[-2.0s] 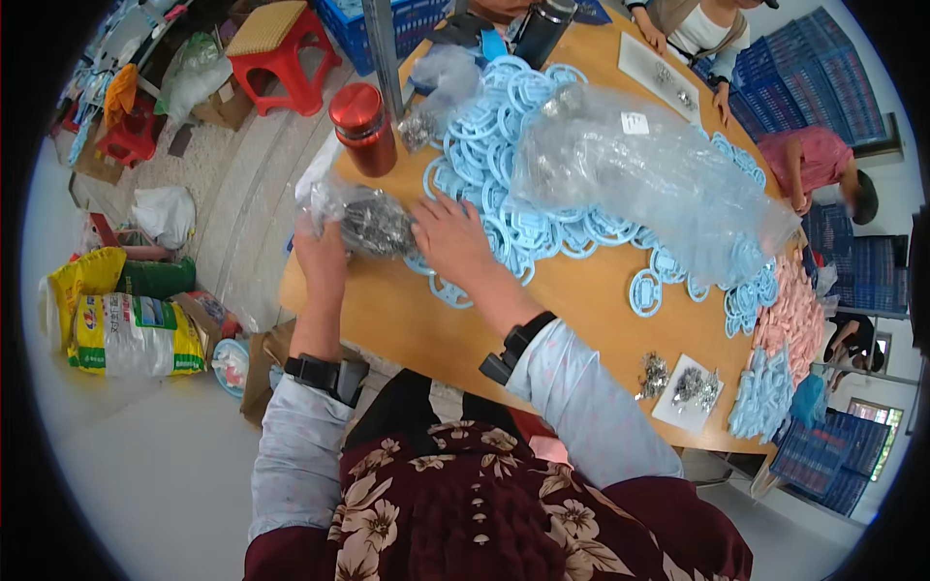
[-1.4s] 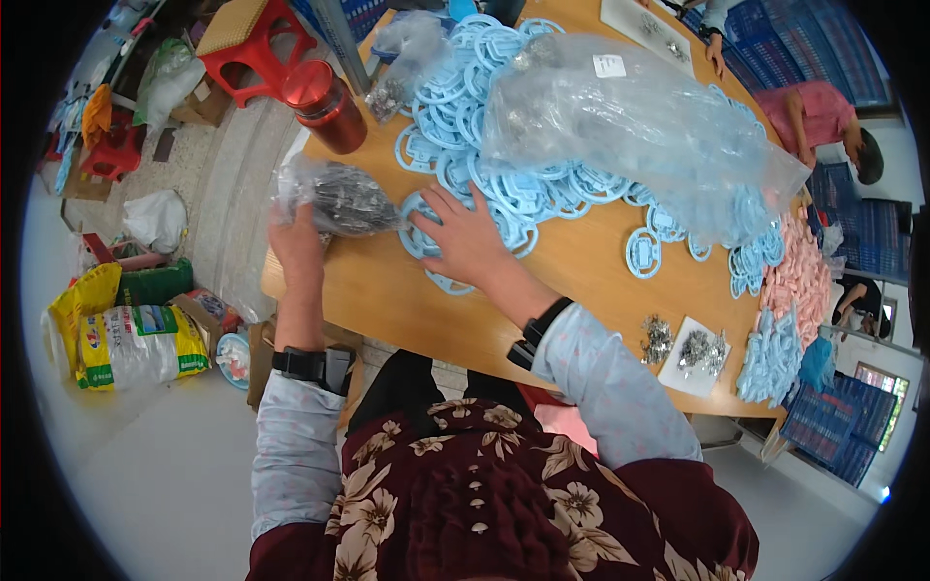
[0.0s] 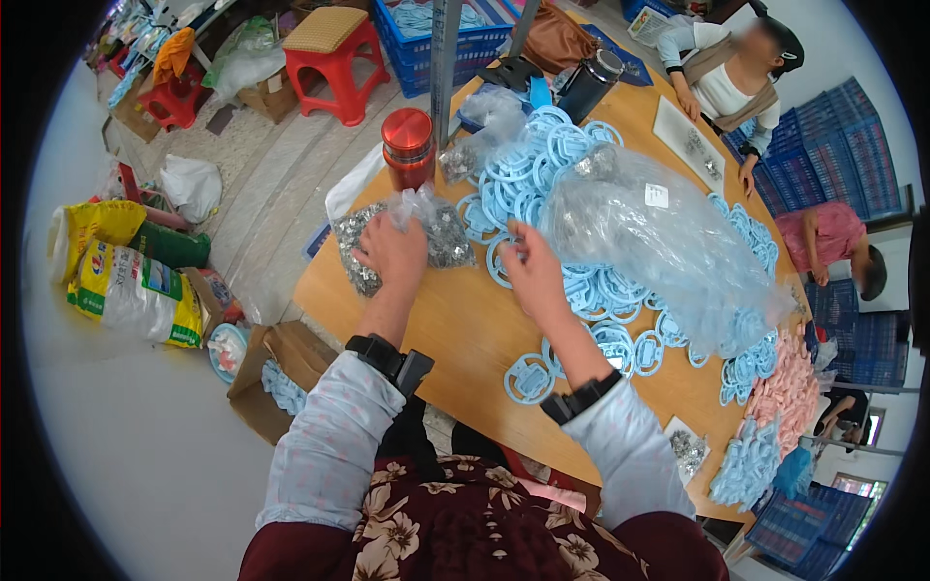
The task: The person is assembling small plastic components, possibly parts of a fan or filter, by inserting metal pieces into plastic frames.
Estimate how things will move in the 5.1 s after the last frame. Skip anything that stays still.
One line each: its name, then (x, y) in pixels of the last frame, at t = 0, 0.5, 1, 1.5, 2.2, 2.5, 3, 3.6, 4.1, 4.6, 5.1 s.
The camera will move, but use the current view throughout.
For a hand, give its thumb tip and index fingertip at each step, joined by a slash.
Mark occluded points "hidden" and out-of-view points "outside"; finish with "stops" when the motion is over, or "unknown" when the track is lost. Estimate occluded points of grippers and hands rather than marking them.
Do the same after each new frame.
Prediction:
small clear bag with a few metal pieces: (477, 145) (476, 148) (574, 104) (743, 140) (792, 200) (790, 201) (779, 198) (776, 205) (772, 211) (776, 214) (776, 218)
left hand: (414, 222)/(389, 217) (422, 240)/(401, 222) (422, 242)/(404, 223) (414, 238)/(394, 220) (406, 234)/(384, 217) (407, 234)/(385, 218) (405, 235)/(385, 219) (409, 235)/(390, 213) (429, 222)/(415, 197) (407, 210)/(402, 205) (419, 213)/(409, 197)
right hand: (503, 248)/(512, 228) (499, 131)/(502, 131) (649, 80)/(623, 72) (804, 146)/(785, 126) (834, 203)/(818, 183) (829, 203)/(814, 186) (820, 199)/(807, 185) (820, 205)/(807, 192) (819, 208)/(805, 192) (815, 212)/(804, 198) (816, 216)/(808, 200)

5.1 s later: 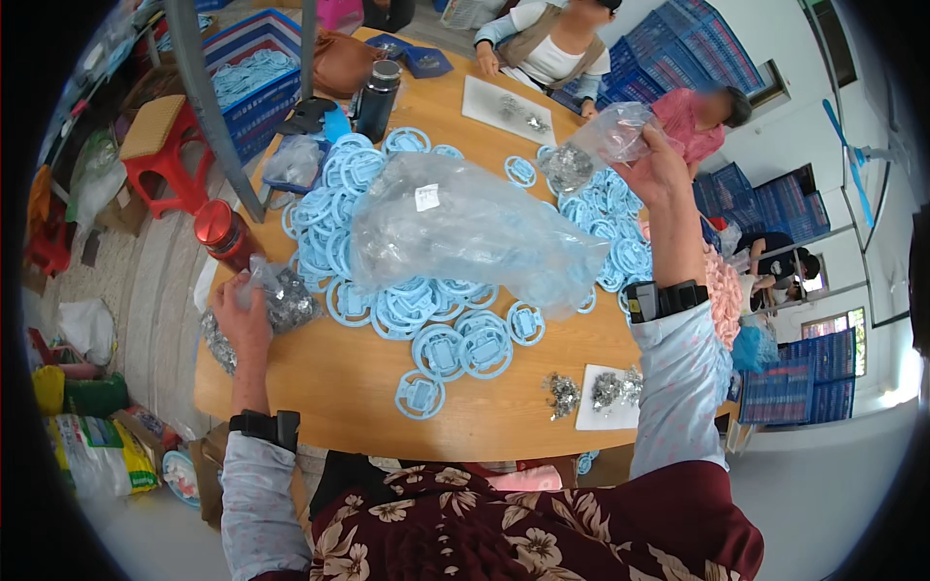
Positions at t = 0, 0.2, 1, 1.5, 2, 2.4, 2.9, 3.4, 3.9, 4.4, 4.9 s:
small clear bag with a few metal pieces: (596, 148) (594, 146) (477, 83) (338, 119) (438, 39) (499, 29) (505, 29) (482, 31) (505, 34) (502, 46) (502, 56)
left hand: (255, 289)/(243, 278) (261, 295)/(237, 275) (262, 282)/(257, 276) (265, 289)/(260, 287) (268, 287)/(264, 284) (276, 289)/(274, 286) (266, 290)/(265, 291) stops
right hand: (643, 127)/(629, 116) (647, 126)/(631, 114) (593, 41)/(546, 23) (400, 63)/(373, 59) (490, 0)/outside (551, 8)/outside outside outside outside (547, 8)/(540, 3) (545, 16)/(536, 10)

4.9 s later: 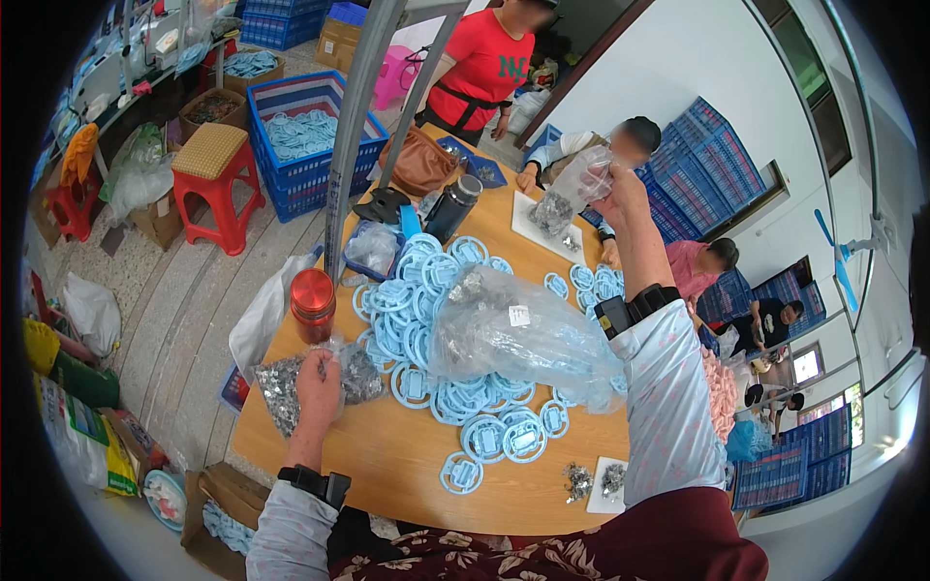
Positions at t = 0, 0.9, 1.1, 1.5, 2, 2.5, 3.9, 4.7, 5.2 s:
small clear bag with a few metal pieces: (571, 195) (559, 188) (557, 187) (565, 183) (566, 174) (566, 183) (348, 276) stops
left hand: (335, 362)/(332, 360) (334, 361)/(331, 361) (333, 362)/(330, 361) (332, 362)/(328, 361) (333, 360)/(330, 359) (333, 361)/(330, 360) (346, 382)/(344, 379) (410, 378)/(376, 333) (528, 394)/(528, 352)
right hand: (610, 166)/(602, 157) (601, 161)/(593, 153) (596, 162)/(589, 155) (606, 161)/(598, 153) (608, 154)/(598, 146) (608, 160)/(599, 152) (354, 236)/(351, 237) (526, 417)/(535, 406) (584, 362)/(581, 348)

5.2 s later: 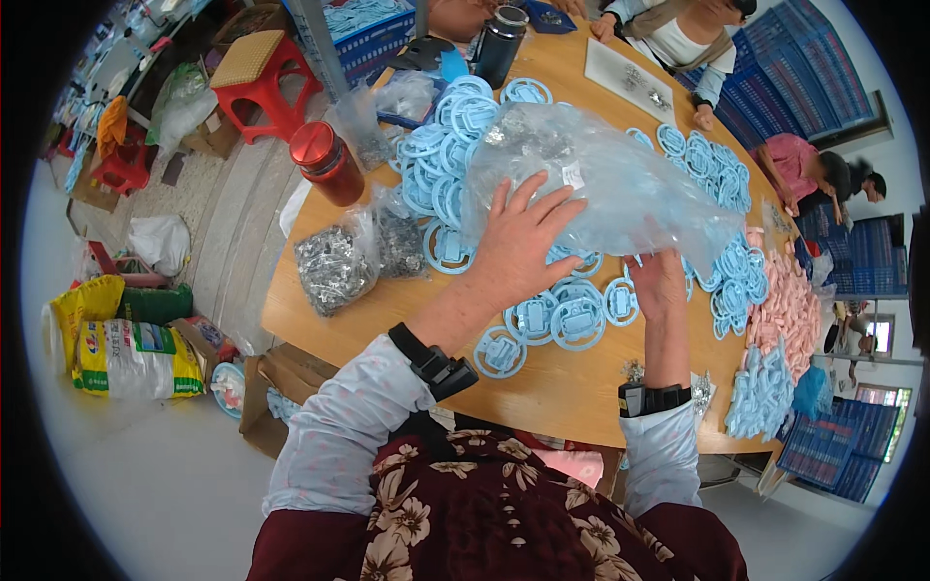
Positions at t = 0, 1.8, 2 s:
large clear plastic bag with white label: (593, 186) (589, 97) (603, 100)
left hand: (576, 263)/(577, 205) (448, 136)/(506, 153) (453, 126)/(514, 152)
right hand: (659, 234)/(658, 216) outside outside

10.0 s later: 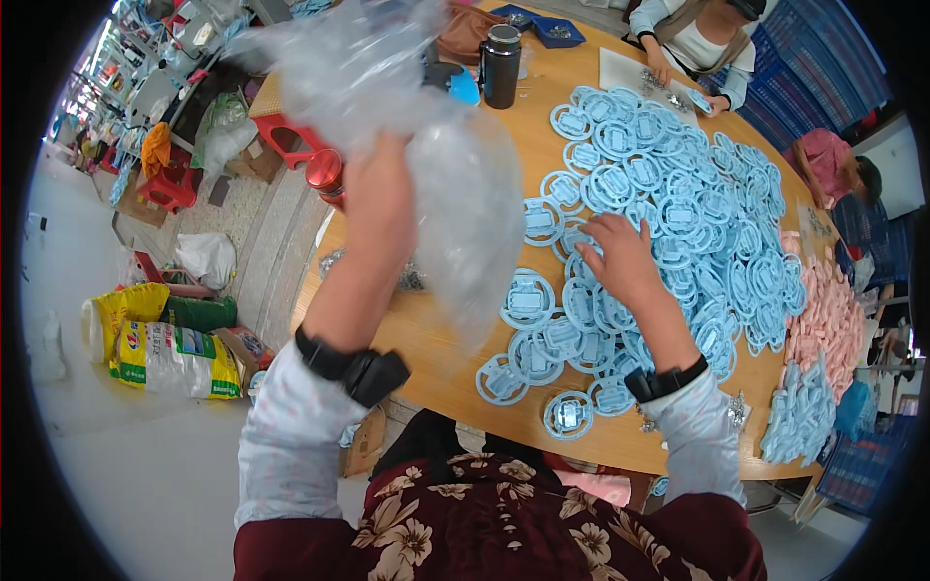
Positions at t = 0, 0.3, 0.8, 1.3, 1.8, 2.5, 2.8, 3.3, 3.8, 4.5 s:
large clear plastic bag with white label: (414, 145) (425, 109) (461, 115) (471, 129) stops
small bunch of blue plastic ring frames: (535, 357) (535, 357) (535, 357) (535, 357) (555, 333) hidden hidden hidden hidden hidden
pile of blue plastic ring frames: (661, 225) (661, 231) (674, 235) (674, 235) (662, 265) (695, 233) (694, 248) (665, 250) (667, 260) (673, 269)
left hand: (413, 115)/(431, 103) (436, 113)/(429, 101) (459, 125)/(468, 80) (484, 272)/(456, 215) (538, 382)/(547, 331) (616, 286)/(622, 244) (668, 251)/(663, 204) (549, 306)/(528, 237) (594, 306)/(580, 247) (669, 353)/(666, 357)
right hand: (582, 250)/(585, 231) (597, 318)/(598, 298) (630, 385)/(635, 364) (613, 458)/(638, 436) (562, 402)/(588, 372) (638, 319)/(663, 293) (711, 311)/(712, 298) (657, 418)/(677, 400) (669, 412)/(687, 404) (685, 391)/(698, 379)

